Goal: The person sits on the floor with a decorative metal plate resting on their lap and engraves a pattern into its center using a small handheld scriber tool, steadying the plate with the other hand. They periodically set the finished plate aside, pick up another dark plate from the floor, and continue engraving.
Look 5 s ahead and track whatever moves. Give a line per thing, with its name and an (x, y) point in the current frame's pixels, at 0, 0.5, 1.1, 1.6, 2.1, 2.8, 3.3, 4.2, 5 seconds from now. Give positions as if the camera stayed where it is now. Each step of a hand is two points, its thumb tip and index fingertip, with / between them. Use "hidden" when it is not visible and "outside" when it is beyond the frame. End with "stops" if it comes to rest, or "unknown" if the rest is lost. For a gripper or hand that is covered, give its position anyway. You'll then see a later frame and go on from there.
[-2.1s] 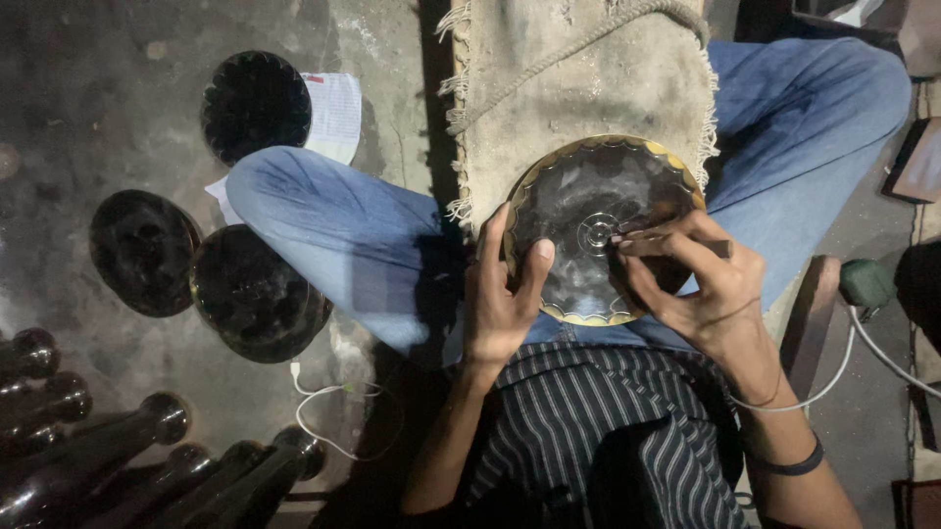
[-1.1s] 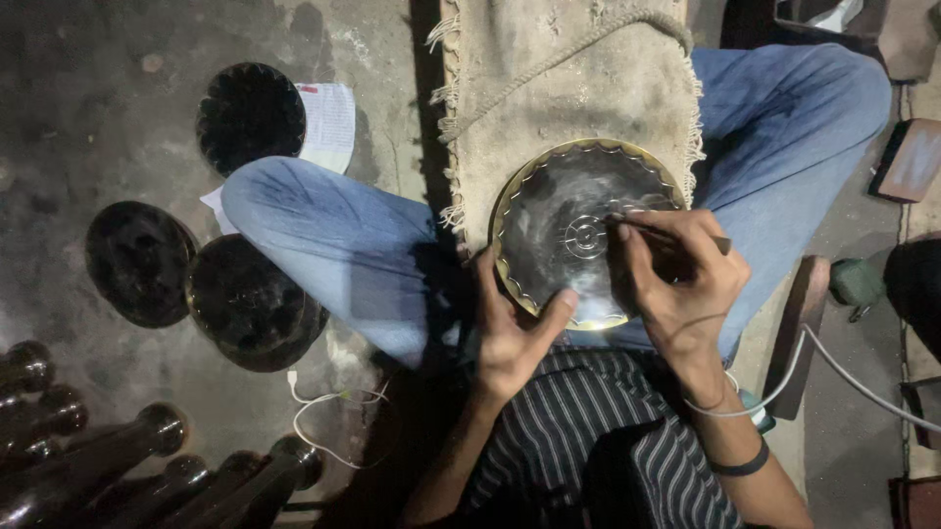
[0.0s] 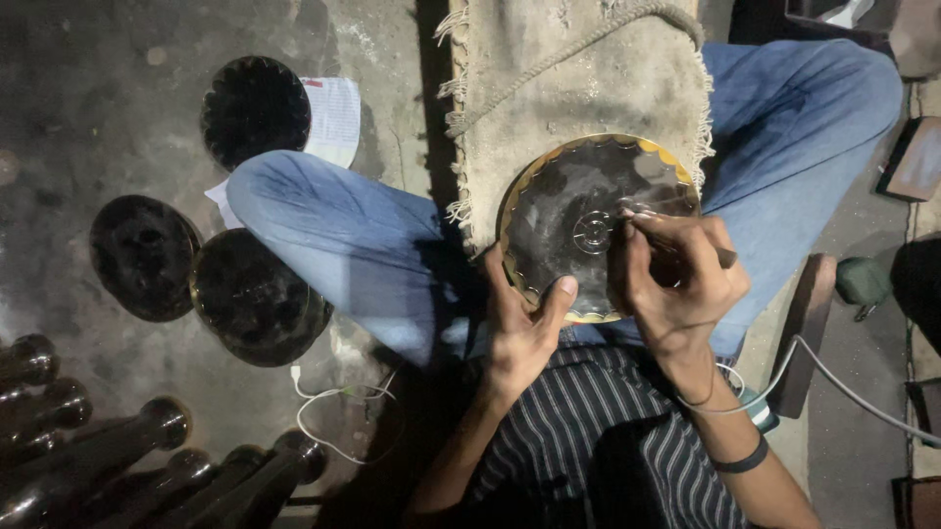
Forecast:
thin metal scriber tool: (679, 237) (677, 237) (658, 258) (652, 264) (745, 241) (756, 228) (770, 221) (778, 220) (729, 238)
dark gold-rimmed metal plate: (598, 229) (598, 228) (597, 226) (598, 226) (336, 251) (262, 299) stops
dark gold-rimmed metal plate: (146, 257) (146, 257) (146, 257) (146, 257) (146, 257) (146, 257) (147, 255) (153, 306) (588, 228)
left hand: (567, 282)/(520, 230) (568, 280)/(519, 231) (567, 278)/(519, 230) (570, 276)/(519, 227) (281, 308)/(299, 306) (205, 310)/(202, 320) (177, 256)/(103, 318) (63, 448)/(81, 462) (485, 177)/(502, 162)
right hand: (635, 227)/(648, 219) (635, 233)/(645, 223) (617, 254)/(623, 239) (612, 261)/(615, 250) (720, 230)/(730, 234) (741, 219)/(750, 221) (756, 217)/(772, 213) (761, 217)/(772, 211) (707, 228)/(726, 224)

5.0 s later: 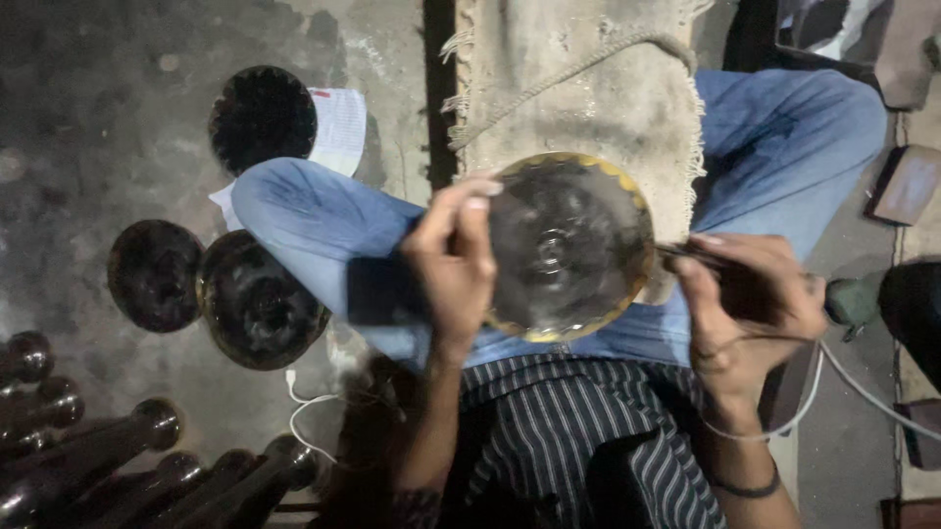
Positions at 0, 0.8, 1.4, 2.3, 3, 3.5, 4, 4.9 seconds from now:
thin metal scriber tool: (709, 260) (635, 246) (626, 249) (618, 267) (614, 272) (645, 272) (652, 216) (627, 272)
dark gold-rimmed metal plate: (563, 247) (559, 250) (553, 252) (546, 249) (542, 253) (542, 247) (545, 284) (541, 275)
left hand: (472, 192)/(490, 179) (514, 196)/(510, 175) (508, 196)/(504, 175) (503, 193)/(499, 176) (501, 197)/(497, 179) (491, 209)/(480, 187) (512, 285)/(487, 249) (500, 262)/(478, 241)
right hand: (687, 250)/(706, 246) (589, 241)/(601, 229) (584, 246)/(587, 236) (579, 270)/(581, 256) (576, 282)/(575, 269) (604, 271)/(613, 258) (610, 222)/(618, 219) (588, 270)/(596, 258)

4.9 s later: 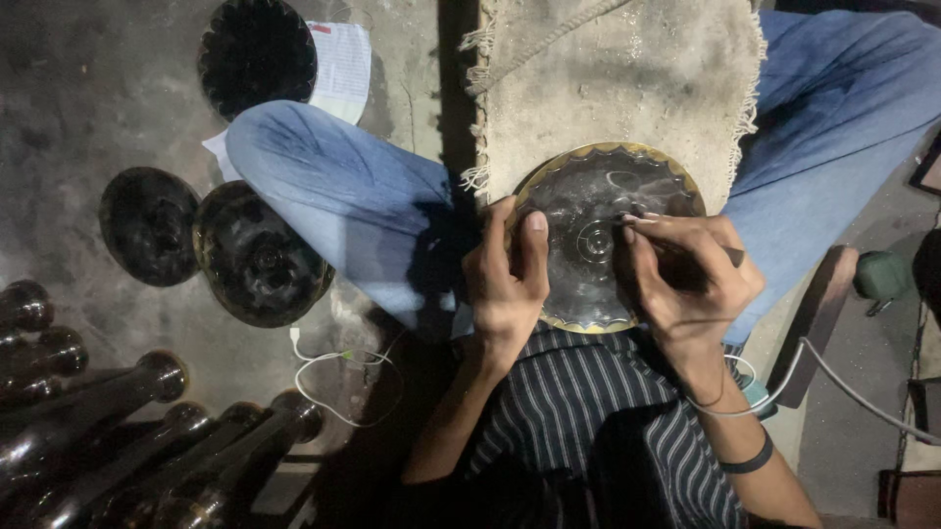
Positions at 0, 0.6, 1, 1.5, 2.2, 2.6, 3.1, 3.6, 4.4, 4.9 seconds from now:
thin metal scriber tool: (682, 237) (676, 243) (666, 264) (660, 269) (692, 223) (692, 196) (690, 197) (687, 227) (682, 238) (737, 231)
dark gold-rimmed metal plate: (604, 238) (600, 239) (600, 238) (600, 239) (613, 209) stops
left hand: (539, 221)/(514, 198) (531, 216)/(523, 205) (531, 214)/(519, 202) (530, 217)/(518, 205) (569, 262)/(511, 204) (567, 255)/(504, 186) (568, 248)/(516, 177) (566, 249)/(511, 185) (571, 240)/(513, 178) (520, 244)/(506, 224)
right hand: (635, 232)/(647, 220) (628, 241)/(637, 228) (625, 260)/(639, 246) (620, 268)/(626, 258) (642, 222)/(658, 207) (643, 195)/(658, 184) (641, 199)/(649, 186) (639, 222)/(653, 210) (633, 238)/(641, 225) (688, 226)/(701, 218)

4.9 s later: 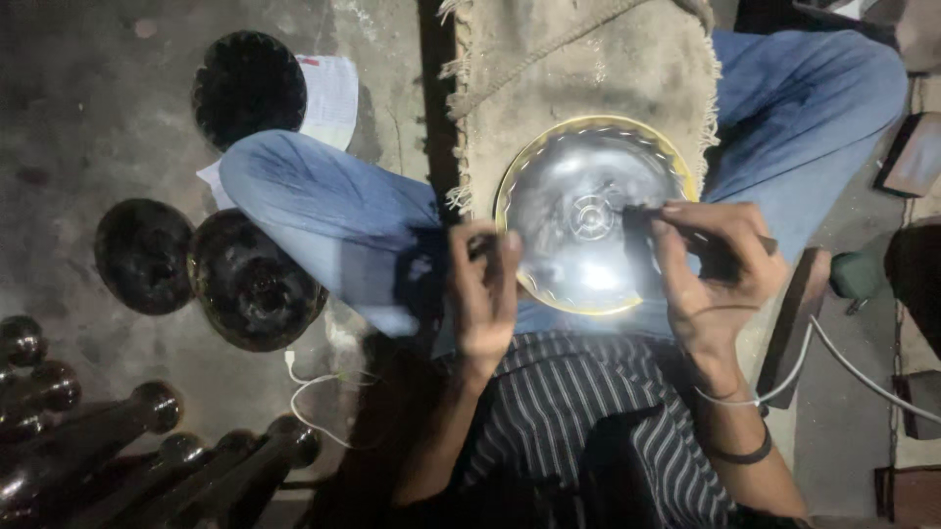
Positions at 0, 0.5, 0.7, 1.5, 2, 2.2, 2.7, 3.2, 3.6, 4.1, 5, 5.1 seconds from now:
thin metal scriber tool: (706, 229) (679, 219) (683, 203) (670, 220) (666, 225) (664, 225) (668, 219) (680, 227) (655, 251) (651, 253) (777, 236) (814, 225)
dark gold-rimmed metal plate: (595, 216) (596, 213) (593, 221) (593, 219) (596, 218) (595, 218) (597, 217) (598, 217) (596, 216) (597, 216) (261, 249) (175, 250)
left hand: (508, 254)/(494, 235) (552, 274)/(493, 201) (558, 287)/(508, 219) (554, 263)/(515, 205) (555, 260)/(513, 203) (556, 260)/(512, 201) (555, 259)/(516, 206) (555, 256)/(516, 205) (556, 255)/(512, 205) (554, 256)/(509, 205) (193, 288)/(200, 264) (84, 296)/(118, 273)
right hand: (661, 227)/(672, 219) (639, 216)/(644, 205) (644, 203)/(650, 196) (628, 215)/(635, 208) (622, 224)/(625, 215) (620, 224)/(626, 216) (626, 208)/(635, 203) (632, 221)/(639, 214) (612, 246)/(619, 231) (607, 250)/(612, 236) (757, 239)/(784, 238) (794, 227)/(830, 223)

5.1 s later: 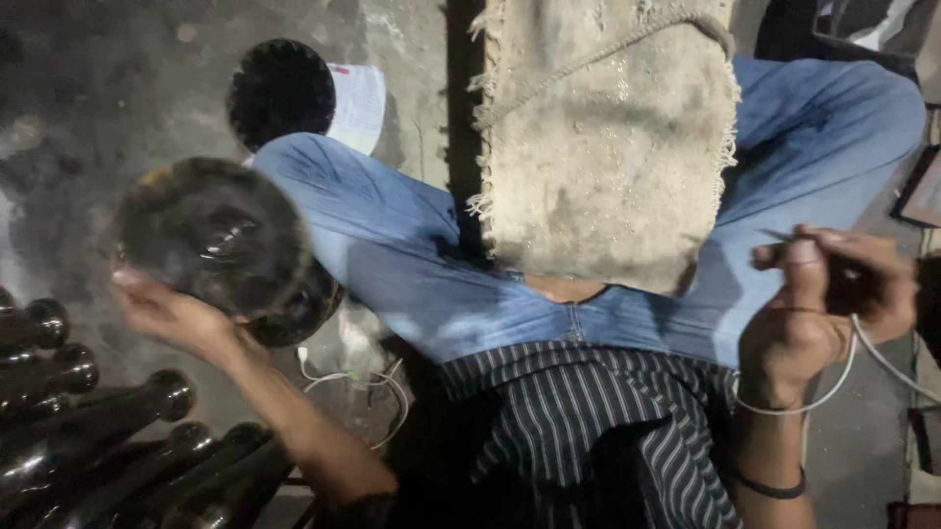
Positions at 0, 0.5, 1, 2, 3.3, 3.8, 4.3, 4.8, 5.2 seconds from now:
thin metal scriber tool: (823, 247) (857, 234) (849, 230) (866, 238) (693, 219) (689, 219) (686, 222) (691, 241) (687, 240)
dark gold-rimmed metal plate: (210, 242) (239, 282) (273, 276) stops
dark gold-rimmed metal plate: (173, 245) (173, 245) (160, 249) (121, 305) (626, 221) (624, 219) (618, 219) (628, 220) (626, 220)
left hand: (121, 282)/(151, 262) (178, 299)/(186, 289) (165, 269)/(159, 290) (141, 344)/(134, 346) (543, 186)/(539, 163) stops
right hand: (805, 248)/(840, 246) (847, 246)/(870, 240) (837, 241)/(848, 235) (863, 250)/(881, 244) (647, 211)/(662, 203) (642, 209)/(656, 208) (639, 222)/(648, 212) (644, 240)/(654, 229) (641, 243)/(647, 229)

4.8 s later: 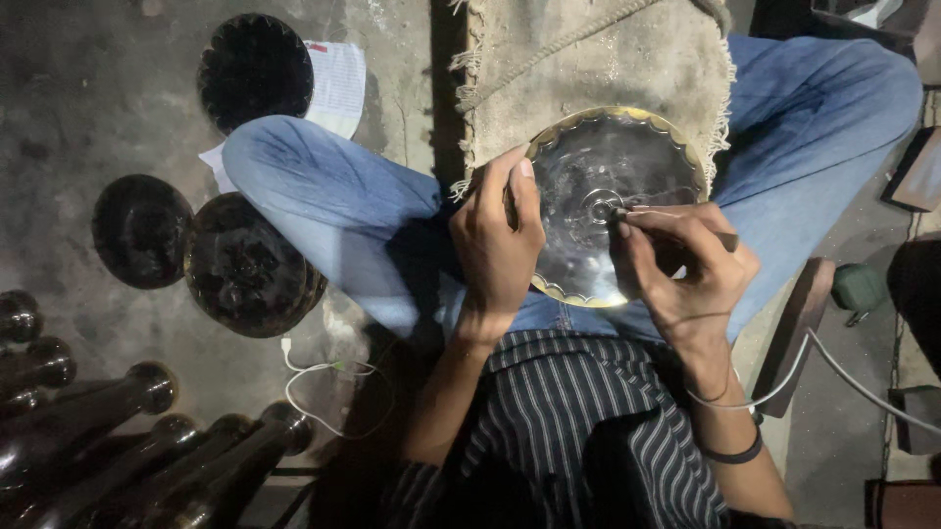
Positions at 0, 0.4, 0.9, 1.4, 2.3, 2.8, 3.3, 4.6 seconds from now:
thin metal scriber tool: (678, 228) (674, 227) (671, 231) (733, 228) (675, 228) (674, 227) (672, 226) (667, 249)
dark gold-rimmed metal plate: (612, 207) (611, 208) (610, 209) (605, 210) (602, 223) stops
left hand: (523, 165)/(522, 149) (522, 167)/(521, 147) (522, 164)/(521, 146) (548, 256)/(491, 201) (555, 250)/(507, 194) (554, 252)/(508, 195) (554, 249)/(512, 193) (553, 243)/(507, 189)
right hand: (631, 226)/(641, 215) (627, 230)/(634, 216) (626, 242)/(633, 229) (688, 219)/(699, 216) (628, 217)/(643, 208) (628, 221)/(640, 214) (626, 226)/(636, 209) (621, 252)/(629, 236)

